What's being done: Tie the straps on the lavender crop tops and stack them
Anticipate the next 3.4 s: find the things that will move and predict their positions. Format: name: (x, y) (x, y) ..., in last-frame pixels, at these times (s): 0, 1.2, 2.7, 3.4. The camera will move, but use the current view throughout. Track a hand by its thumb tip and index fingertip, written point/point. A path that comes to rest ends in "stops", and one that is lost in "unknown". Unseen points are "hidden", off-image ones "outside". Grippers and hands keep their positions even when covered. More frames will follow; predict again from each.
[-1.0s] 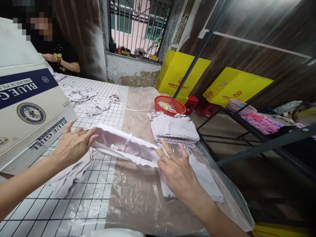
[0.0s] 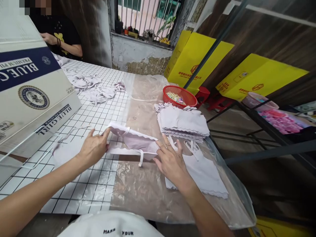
lavender crop top: (132, 143) (125, 149) (131, 148) (112, 149)
left hand: (107, 142)/(111, 129) (107, 143)/(116, 128) (98, 130)/(93, 131) (115, 136)/(110, 134)
right hand: (155, 156)/(155, 156) (128, 146)/(125, 147) (159, 152)/(164, 151) (123, 153)/(128, 152)

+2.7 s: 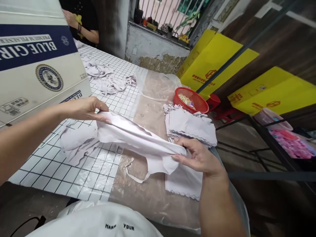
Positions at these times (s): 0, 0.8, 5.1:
lavender crop top: (141, 145) (121, 144) (126, 146)
left hand: (110, 121)/(104, 121) (129, 131)/(122, 128) unknown
right hand: (170, 155)/(174, 154) (131, 149)/(135, 148) (153, 104)/(154, 103)

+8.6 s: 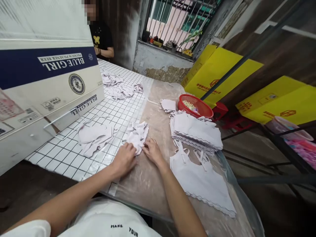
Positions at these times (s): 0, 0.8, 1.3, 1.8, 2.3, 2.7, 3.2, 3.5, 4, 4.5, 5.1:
lavender crop top: (136, 137) (129, 154) (132, 166) (136, 141) (137, 147) (135, 148) (135, 148) (135, 149) (133, 152) (131, 156) (131, 164)
left hand: (135, 159)/(136, 155) (103, 159)/(109, 162) (110, 153)/(109, 157) (122, 145)/(120, 146) (114, 152)/(114, 150) (111, 149)/(109, 152) (113, 147)/(109, 150) (114, 146)/(110, 149) (114, 148)/(107, 151) (114, 150)/(103, 150) (108, 157)/(96, 163)
right hand: (142, 147)/(142, 146) (154, 146)/(148, 144) (152, 145)/(152, 146) (155, 154)/(155, 149) (161, 159)/(160, 158) (162, 162)/(160, 160) (161, 158)/(161, 162) (162, 159)/(162, 162) (158, 161)/(159, 166) (162, 165)/(163, 169) (158, 169)/(162, 179)

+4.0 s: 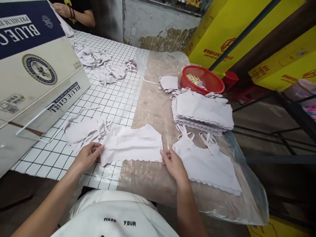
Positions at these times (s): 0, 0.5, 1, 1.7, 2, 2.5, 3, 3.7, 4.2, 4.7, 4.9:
lavender crop top: (132, 144) (131, 150) (130, 158) (159, 87) (155, 96) (130, 155) (128, 157) (128, 153) (125, 153) stops
left hand: (107, 146)/(102, 148) (106, 150)/(96, 150) (101, 158)/(89, 165) (118, 65)/(119, 68) (122, 81)/(117, 75) (99, 149)/(99, 145) (144, 144)/(148, 141) (152, 144)/(157, 137) stops
right hand: (160, 151)/(162, 156) (164, 155)/(166, 159) (160, 160)/(165, 170) unknown

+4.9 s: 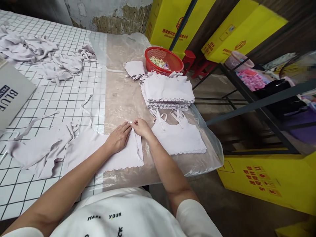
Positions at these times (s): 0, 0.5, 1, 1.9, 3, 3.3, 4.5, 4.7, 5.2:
left hand: (129, 134)/(133, 127) (128, 134)/(133, 127) (125, 128)/(132, 125) (125, 131)/(124, 134) (125, 129)/(125, 133) (127, 131)/(126, 134) (122, 142)/(123, 141) stops
right hand: (131, 124)/(133, 126) (141, 153)/(144, 160) (132, 121)/(131, 121) (124, 127)/(126, 125) (124, 129)/(124, 128) (126, 127)/(129, 124) (122, 136)/(125, 137) stops

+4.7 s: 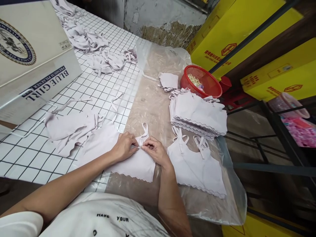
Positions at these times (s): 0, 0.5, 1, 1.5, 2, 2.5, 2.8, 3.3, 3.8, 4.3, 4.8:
lavender crop top: (118, 158) (119, 158) (119, 157) (120, 156) (120, 151) (123, 153) (121, 154) (118, 155) (118, 154) (117, 154) (116, 153)
left hand: (137, 147)/(137, 148) (138, 147)/(138, 149) (139, 145)/(136, 148) (140, 146)/(139, 147) (144, 150)/(147, 140) (116, 155)/(123, 141) (110, 131)/(115, 128) (117, 133)/(122, 124) (110, 124)/(115, 122) (109, 119)/(114, 119) (108, 120)/(116, 120)
right hand: (140, 146)/(142, 148) (139, 144)/(140, 146) (138, 142)/(139, 145) (147, 130)/(152, 130) (147, 117)/(147, 116) (147, 131)/(149, 125) (134, 119)/(134, 118) (105, 122)/(106, 124) (122, 117)/(123, 115) (110, 123)/(114, 122) (110, 117)/(113, 125)

